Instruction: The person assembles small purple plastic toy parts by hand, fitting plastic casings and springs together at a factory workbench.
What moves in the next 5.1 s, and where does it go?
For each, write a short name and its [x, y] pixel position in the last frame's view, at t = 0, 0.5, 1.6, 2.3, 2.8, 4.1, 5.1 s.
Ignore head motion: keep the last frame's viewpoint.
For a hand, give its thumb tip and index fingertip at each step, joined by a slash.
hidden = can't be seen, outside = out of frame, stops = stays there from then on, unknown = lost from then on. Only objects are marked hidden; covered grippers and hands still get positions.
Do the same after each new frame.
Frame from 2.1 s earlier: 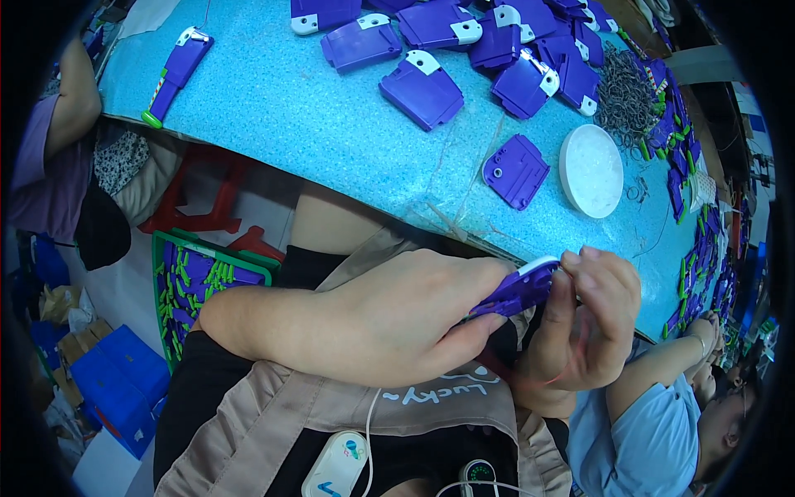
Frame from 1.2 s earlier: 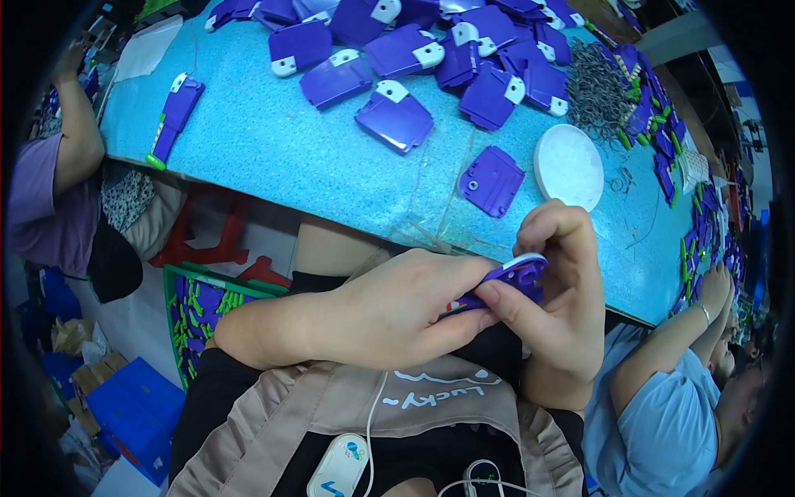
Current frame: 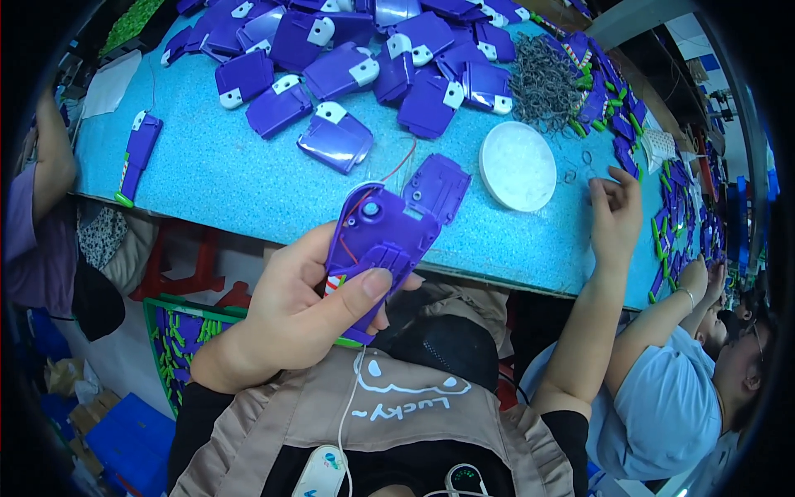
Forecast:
purple toy wing assembly with green tip: [376, 246] [387, 242] [424, 273] [427, 293] [333, 237] [392, 268] [223, 163]
purple casing cover half: [439, 186] [439, 186] [439, 186] [439, 186] [439, 179] [404, 278] [241, 135]
small metal spring: hidden hidden [448, 240] [439, 268] [330, 192] hidden hidden
left hand: [384, 280]/[394, 248] [398, 268]/[402, 244] [424, 302]/[428, 296] [425, 326]/[435, 305] [343, 265]/[358, 228] [379, 315]/[403, 257] [220, 133]/[226, 126]
right hand: [598, 183]/[611, 171] [581, 188]/[587, 189] [453, 243]/[463, 223] [441, 251]/[454, 229] [423, 261]/[425, 212] [394, 312]/[421, 274] [343, 271]/[363, 145]

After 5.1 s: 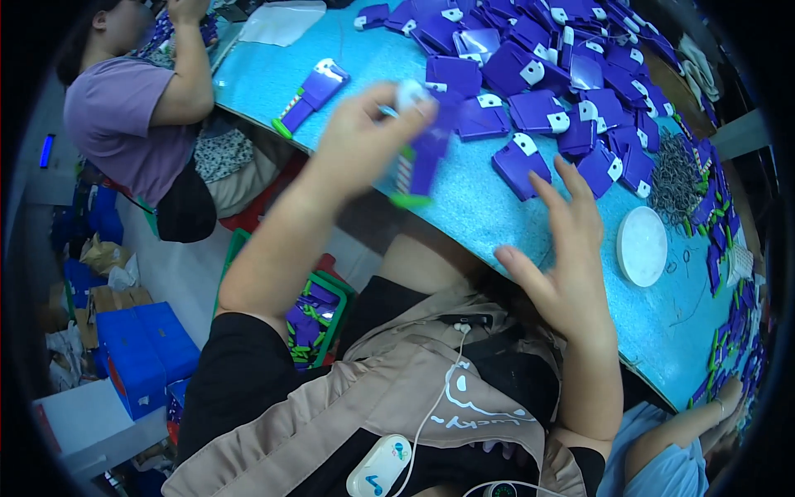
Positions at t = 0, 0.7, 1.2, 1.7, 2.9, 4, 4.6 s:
purple toy wing assembly with green tip: [425, 139] [337, 89] stops
purple casing with white corner: [522, 166] [560, 239] [528, 251] [553, 285] [566, 407] [577, 316] [582, 286]
purple casing cover half: hidden hidden [567, 218] [556, 199] stops
purple wing tip with green end: hidden hidden [723, 258] [722, 305] [485, 403] [539, 339] [542, 313]
left hand: [425, 112]/[424, 108] [509, 255]/[500, 135] [523, 277]/[527, 234] [547, 268]/[549, 285] [532, 432]/[562, 411] [556, 359]/[568, 325] [553, 334]/[562, 313]
right hand: [499, 274]/[549, 178] [569, 290]/[565, 233] [652, 231]/[656, 219] [720, 312]/[711, 310] [592, 293]/[602, 274] [599, 314]/[619, 311] [583, 309]/[603, 289]

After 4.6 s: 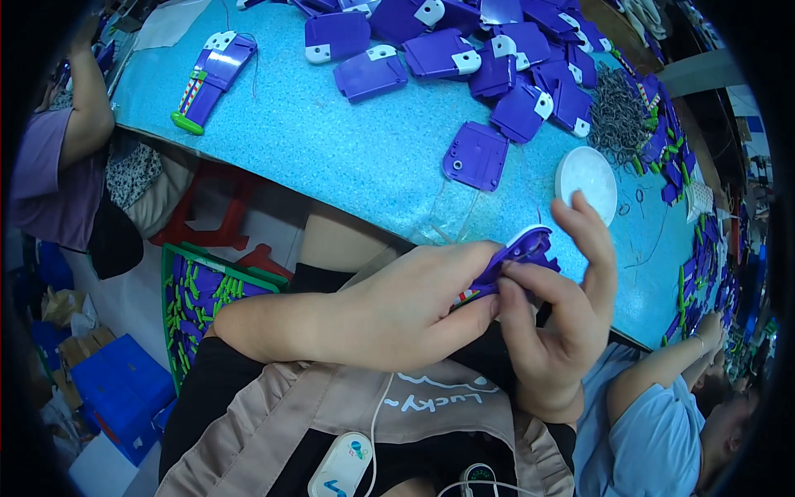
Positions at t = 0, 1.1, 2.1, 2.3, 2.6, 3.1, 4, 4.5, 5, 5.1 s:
purple casing with white corner: [519, 258] [472, 225] [500, 290] [467, 200] [404, 145] [505, 241] [494, 245] [494, 252] [476, 194] [443, 190]
purple casing cover half: [476, 155] [476, 155] [476, 155] [476, 155] [449, 244] [509, 245] [494, 248] [494, 256] [475, 194] [443, 190]
purple wing tip with green end: [475, 293] [440, 277] [448, 305] [414, 252] [377, 209] [443, 274] [500, 310] [499, 316] [479, 324] [456, 275]
small metal spring: hidden hidden [522, 273] [474, 205] [393, 112] hidden hidden hidden hidden hidden
left hand: [493, 312]/[502, 284] [474, 258]/[476, 236] [472, 317]/[479, 301] [449, 250]/[456, 223] [401, 204]/[417, 163] [489, 281]/[487, 254] [466, 241]/[492, 223] [444, 249]/[485, 207] [434, 174]/[495, 178] [402, 158]/[448, 153]
right hand: [527, 280]/[548, 258] [641, 215]/[640, 220] [537, 260]/[555, 212] [502, 195]/[512, 146] [463, 274]/[474, 237] [523, 249]/[534, 215] [473, 289]/[546, 242] [489, 341]/[557, 242] [494, 412]/[572, 175] [502, 306]/[579, 132]

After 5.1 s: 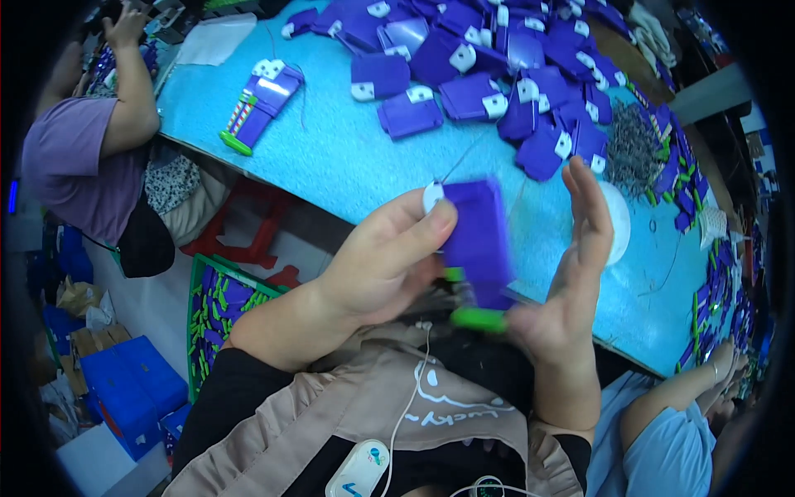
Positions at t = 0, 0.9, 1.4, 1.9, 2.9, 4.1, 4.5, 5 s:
purple casing with white corner: [472, 230] [285, 108] [291, 100] stops
purple wing tip with green end: [481, 302] [262, 143] stops
purple casing with white corner: [544, 149] [510, 188] [508, 250] [461, 256] [510, 320] [527, 331] [528, 321] [532, 318]
purple casing cover half: hidden hidden hidden [500, 238] [544, 217] stops
purple wing tip with green end: hidden hidden hidden hidden [674, 268] [477, 351] [482, 343] [488, 340]
left hand: [439, 202]/[477, 198] [288, 78]/[278, 44] [490, 274]/[500, 202] [458, 269]/[456, 189] [494, 299]/[503, 317] [508, 369]/[514, 344] [513, 359]/[526, 327] [510, 355]/[522, 327]
right hand: [517, 327]/[588, 179] [501, 227]/[533, 200] [499, 296]/[525, 251] [532, 253]/[544, 226] [670, 275]/[683, 268] [571, 312]/[586, 305] [564, 310]/[585, 309] [556, 313]/[589, 312]

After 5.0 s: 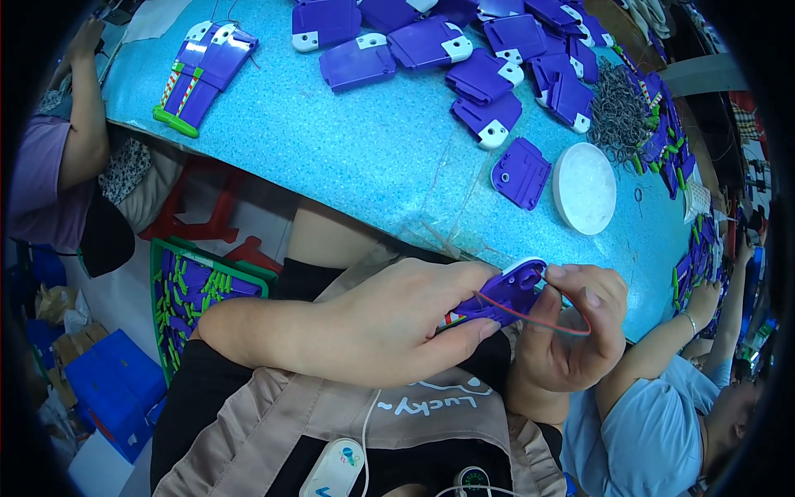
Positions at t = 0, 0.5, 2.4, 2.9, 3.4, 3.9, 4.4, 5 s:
purple casing with white corner: [509, 293] [507, 295] [491, 265] [478, 221] [457, 238] [502, 264] [501, 276] [520, 298]
purple wing tip with green end: [457, 317] [455, 321] [431, 292] [427, 282] [411, 287] [452, 297] [451, 303] [460, 311]
small metal spring: hidden hidden hidden [608, 225] [593, 234] [564, 250] [529, 248] [542, 284]
left hand: [485, 335]/[497, 301] [484, 338]/[503, 301] [462, 309]/[477, 284] [474, 266]/[479, 243] [456, 280]/[464, 249] [489, 307]/[496, 283] [486, 316]/[493, 295] [489, 332]/[491, 314]
right hand: [537, 285]/[580, 289] [537, 278]/[569, 277] [593, 247]/[611, 201] [609, 232]/[618, 233] [646, 243]/[635, 234] [559, 265]/[558, 261] [537, 256]/[549, 246] [560, 284]/[566, 239]

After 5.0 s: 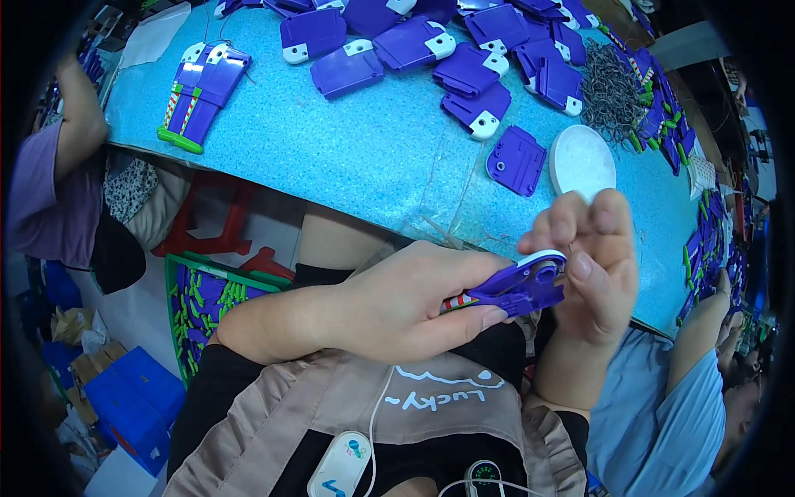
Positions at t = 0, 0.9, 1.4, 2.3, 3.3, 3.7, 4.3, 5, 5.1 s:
purple casing with white corner: [522, 285] [509, 260] [439, 172] [499, 265] [499, 252] [290, 53] hidden hidden hidden
purple casing cover half: [517, 160] [517, 160] [514, 196] [503, 275] [499, 252] [293, 53] hidden hidden hidden
purple wing tip with green end: [465, 302] [457, 289] [398, 244] [427, 286] [473, 350] [278, 128] hidden hidden hidden
purple casing with white corner: [477, 109] [477, 109] [477, 109] [477, 109] [477, 109] [471, 103] [438, 271] [431, 220] [438, 223]
small metal spring: [544, 270] [523, 254] [433, 140] hidden hidden hidden hidden hidden hidden
left hand: [493, 320]/[496, 303] [479, 306]/[495, 276] [432, 216]/[447, 186] [498, 294]/[508, 232] [461, 230]/[499, 216] [280, 50]/[274, 52] [379, 196]/[412, 167] [432, 200]/[452, 175] [433, 206]/[458, 191]
right hand: [561, 267]/[563, 221] [488, 263]/[535, 196] [473, 247]/[488, 219] [483, 302]/[519, 270] [459, 365]/[511, 179] [432, 194]/[479, 114] [457, 301]/[462, 255] [644, 193]/[653, 169] [641, 202]/[651, 177]

